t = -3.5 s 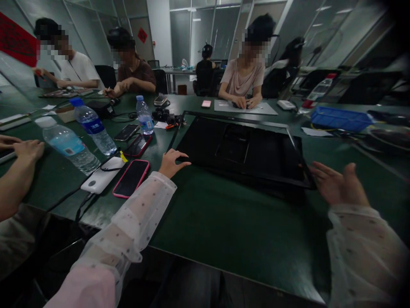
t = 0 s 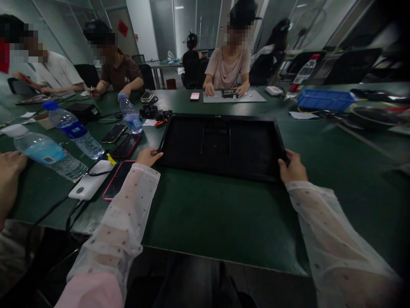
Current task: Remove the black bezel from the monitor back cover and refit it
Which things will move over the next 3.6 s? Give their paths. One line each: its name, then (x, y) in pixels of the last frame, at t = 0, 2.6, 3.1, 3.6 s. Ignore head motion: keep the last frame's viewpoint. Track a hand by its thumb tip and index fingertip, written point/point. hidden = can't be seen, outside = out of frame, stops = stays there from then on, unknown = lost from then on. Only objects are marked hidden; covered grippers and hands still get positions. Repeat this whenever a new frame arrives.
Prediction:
black monitor back cover: (220, 147) (339, 140) stops
left hand: (161, 154)/(158, 152) (161, 152)/(160, 153) (153, 144)/(150, 139) (160, 151)/(160, 143)

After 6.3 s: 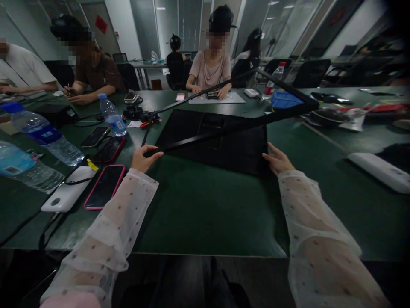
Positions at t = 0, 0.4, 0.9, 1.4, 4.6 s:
black rectangular monitor bezel: (221, 111) (212, 135) (206, 140) (203, 142) hidden
black monitor back cover: (215, 139) (205, 142) (205, 142) (203, 143) (306, 139)
left hand: (163, 152)/(157, 150) (167, 161)/(162, 156) (166, 164)/(162, 159) (150, 151)/(147, 148) (141, 149)/(135, 142)
right hand: (261, 155)/(264, 142) (283, 137)/(269, 143) (259, 155)/(260, 145) (254, 155)/(258, 147) unknown

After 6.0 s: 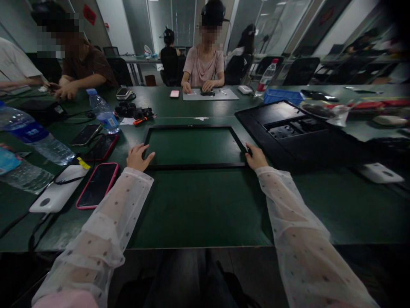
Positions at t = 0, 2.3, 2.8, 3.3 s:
black rectangular monitor bezel: (193, 146) (208, 114) (205, 117) (200, 131)
black monitor back cover: (293, 135) (205, 134) (201, 137) (196, 141)
left hand: (153, 155)/(151, 148) (160, 151)/(151, 149) (161, 152)/(152, 150) (161, 161)/(154, 157)
right hand: (244, 154)/(242, 144) (250, 151)/(257, 139) unknown

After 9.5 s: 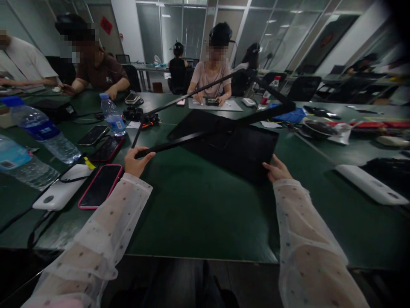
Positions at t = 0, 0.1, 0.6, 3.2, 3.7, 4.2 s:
black rectangular monitor bezel: (210, 109) (211, 114) (198, 138) hidden hidden (256, 115)
black monitor back cover: (227, 143) (211, 143) (194, 147) hidden (275, 143) (275, 143)
left hand: (152, 153)/(147, 149) (155, 154)/(149, 151) (159, 163)/(154, 159) (124, 145)/(120, 137) (147, 159)/(150, 155) (156, 155)/(144, 139)
right hand: (256, 160)/(260, 151) (256, 157)/(260, 151) (248, 157)/(250, 147) unknown

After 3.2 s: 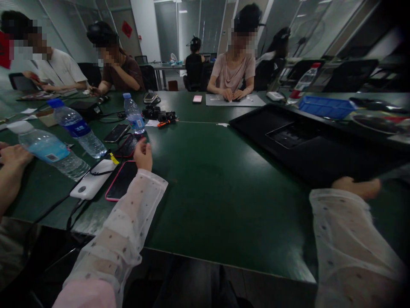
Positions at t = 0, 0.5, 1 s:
left hand: (145, 143)/(141, 135) (166, 158)/(169, 153) (176, 154)/(164, 137)

